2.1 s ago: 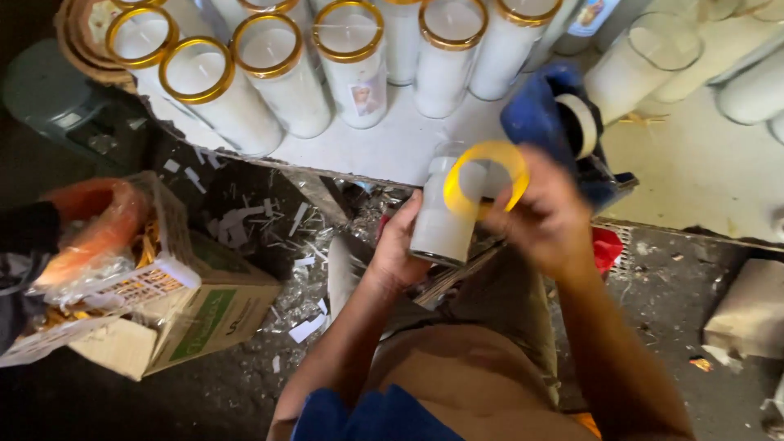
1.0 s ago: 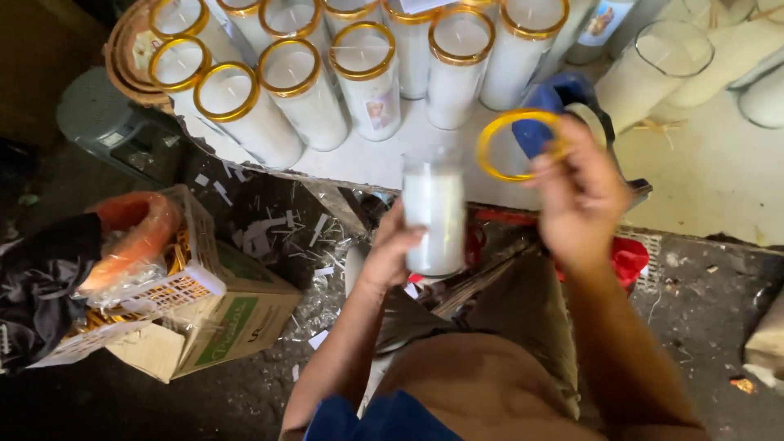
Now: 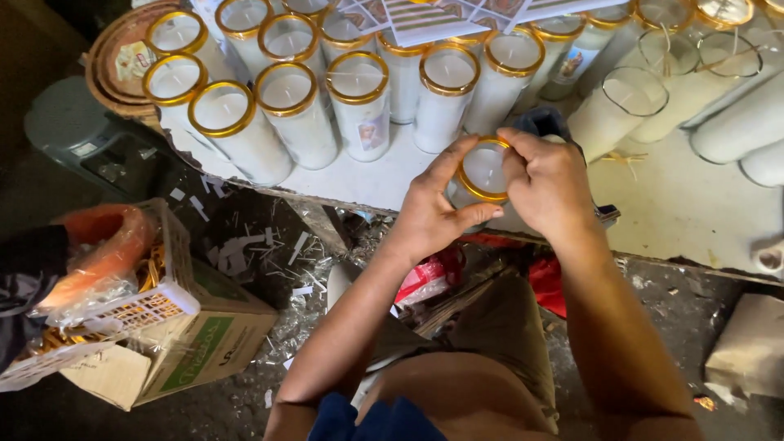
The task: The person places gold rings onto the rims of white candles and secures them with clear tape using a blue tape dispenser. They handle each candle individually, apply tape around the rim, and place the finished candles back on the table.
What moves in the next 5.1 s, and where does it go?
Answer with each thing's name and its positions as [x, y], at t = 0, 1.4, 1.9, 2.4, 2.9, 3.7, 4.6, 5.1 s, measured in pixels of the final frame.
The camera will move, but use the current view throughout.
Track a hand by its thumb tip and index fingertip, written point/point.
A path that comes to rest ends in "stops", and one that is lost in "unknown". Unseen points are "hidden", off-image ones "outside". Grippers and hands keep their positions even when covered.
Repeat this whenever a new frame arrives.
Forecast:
white candle in glass jar: [478, 184] [478, 169] [482, 167] [482, 170] [485, 162] stops
gold ring: [489, 169] [543, 153] [490, 149] [490, 151] [494, 141] stops
blue tape dispenser: [549, 153] [549, 153] [549, 153] [549, 153] [550, 172] [537, 164] stops
strip of clear tape: hidden hidden hidden hidden hidden [593, 275] [539, 244] [507, 209]
left hand: [502, 213]/[475, 137] [499, 209]/[456, 145] [503, 196]/[466, 121] [495, 197]/[451, 115] [511, 195]/[439, 132] [548, 216]/[577, 233] [536, 263]/[529, 238] [435, 173]/[440, 175]
right hand: [509, 147]/[495, 135] [562, 138]/[558, 119] [506, 130]/[494, 117] [569, 152]/[569, 130] [544, 231]/[580, 206] [609, 340]/[622, 339] [550, 245]/[545, 210] [571, 259]/[585, 217]

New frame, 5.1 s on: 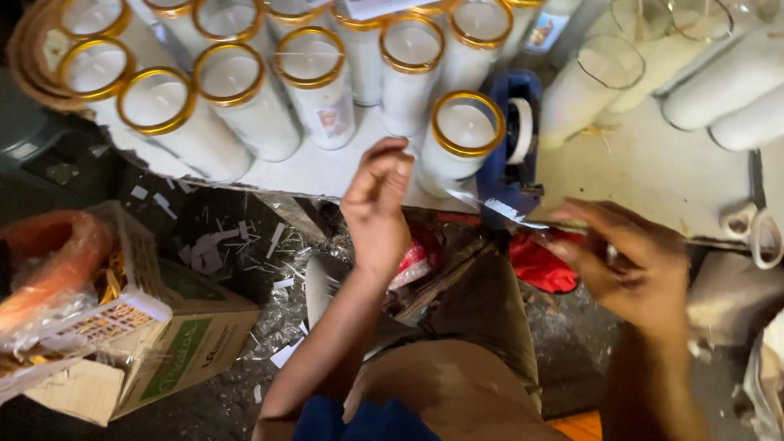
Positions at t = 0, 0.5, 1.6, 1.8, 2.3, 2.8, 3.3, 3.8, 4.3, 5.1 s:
white candle in glass jar: [458, 147] [458, 147] [459, 149] [460, 158] [449, 166] [459, 171] [443, 168] [439, 174] [436, 161] [453, 153]
gold ring: [467, 124] [467, 124] [467, 129] [468, 139] [454, 151] [465, 154] [448, 152] [442, 155] [442, 141] [458, 137]
strip of clear tape: [484, 200] [498, 175] [503, 185] [517, 147] [483, 156] [501, 158] [480, 174] [475, 153] [478, 143] hidden
left hand: [405, 165]/[411, 167] [426, 115]/[424, 109] [483, 163]/[460, 93] [480, 178]/[469, 104] [487, 214]/[432, 108] [466, 209]/[478, 115] [459, 201]/[470, 115] [451, 203]/[475, 116] [447, 208]/[427, 107] [465, 172]/[427, 110]
right hand: [552, 248]/[566, 205] [558, 225]/[568, 191] [549, 225]/[569, 185] [557, 162]/[570, 145] [498, 180]/[487, 149] [512, 174]/[516, 158] [492, 193]/[499, 174] [474, 159]/[488, 139] [481, 159]/[481, 118] [441, 164]/[482, 106]

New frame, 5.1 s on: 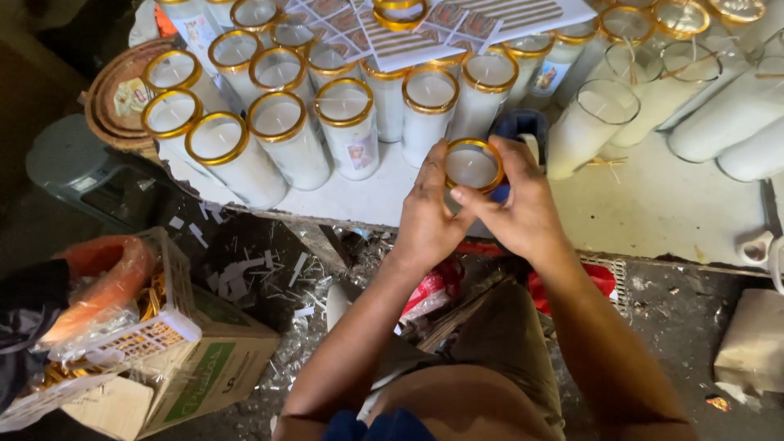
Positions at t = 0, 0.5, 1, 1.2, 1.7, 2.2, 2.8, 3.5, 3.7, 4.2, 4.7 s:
gold ring: [472, 167] [476, 168] [476, 166] [476, 166] [476, 167] [474, 167] [482, 165] [487, 159] stops
strip of clear tape: hidden hidden hidden hidden hidden hidden hidden hidden hidden [571, 227] [547, 253]
left hand: [479, 198]/[444, 144] [487, 209]/[445, 125] [516, 204]/[461, 139] [499, 204]/[456, 139] [482, 218]/[455, 137] [497, 206]/[471, 140] [499, 199]/[452, 137] [501, 199]/[462, 139] [501, 215]/[436, 142] [548, 261]/[555, 253] [540, 263]/[542, 262]
right hand: [457, 191]/[492, 140] [576, 183]/[596, 151] [497, 188]/[513, 152] [486, 191]/[504, 149] [511, 174]/[517, 146] [483, 187]/[499, 141] [476, 193]/[500, 133] [480, 184]/[511, 126] [529, 176]/[547, 132] [589, 254]/[636, 232] [555, 250]/[561, 231]

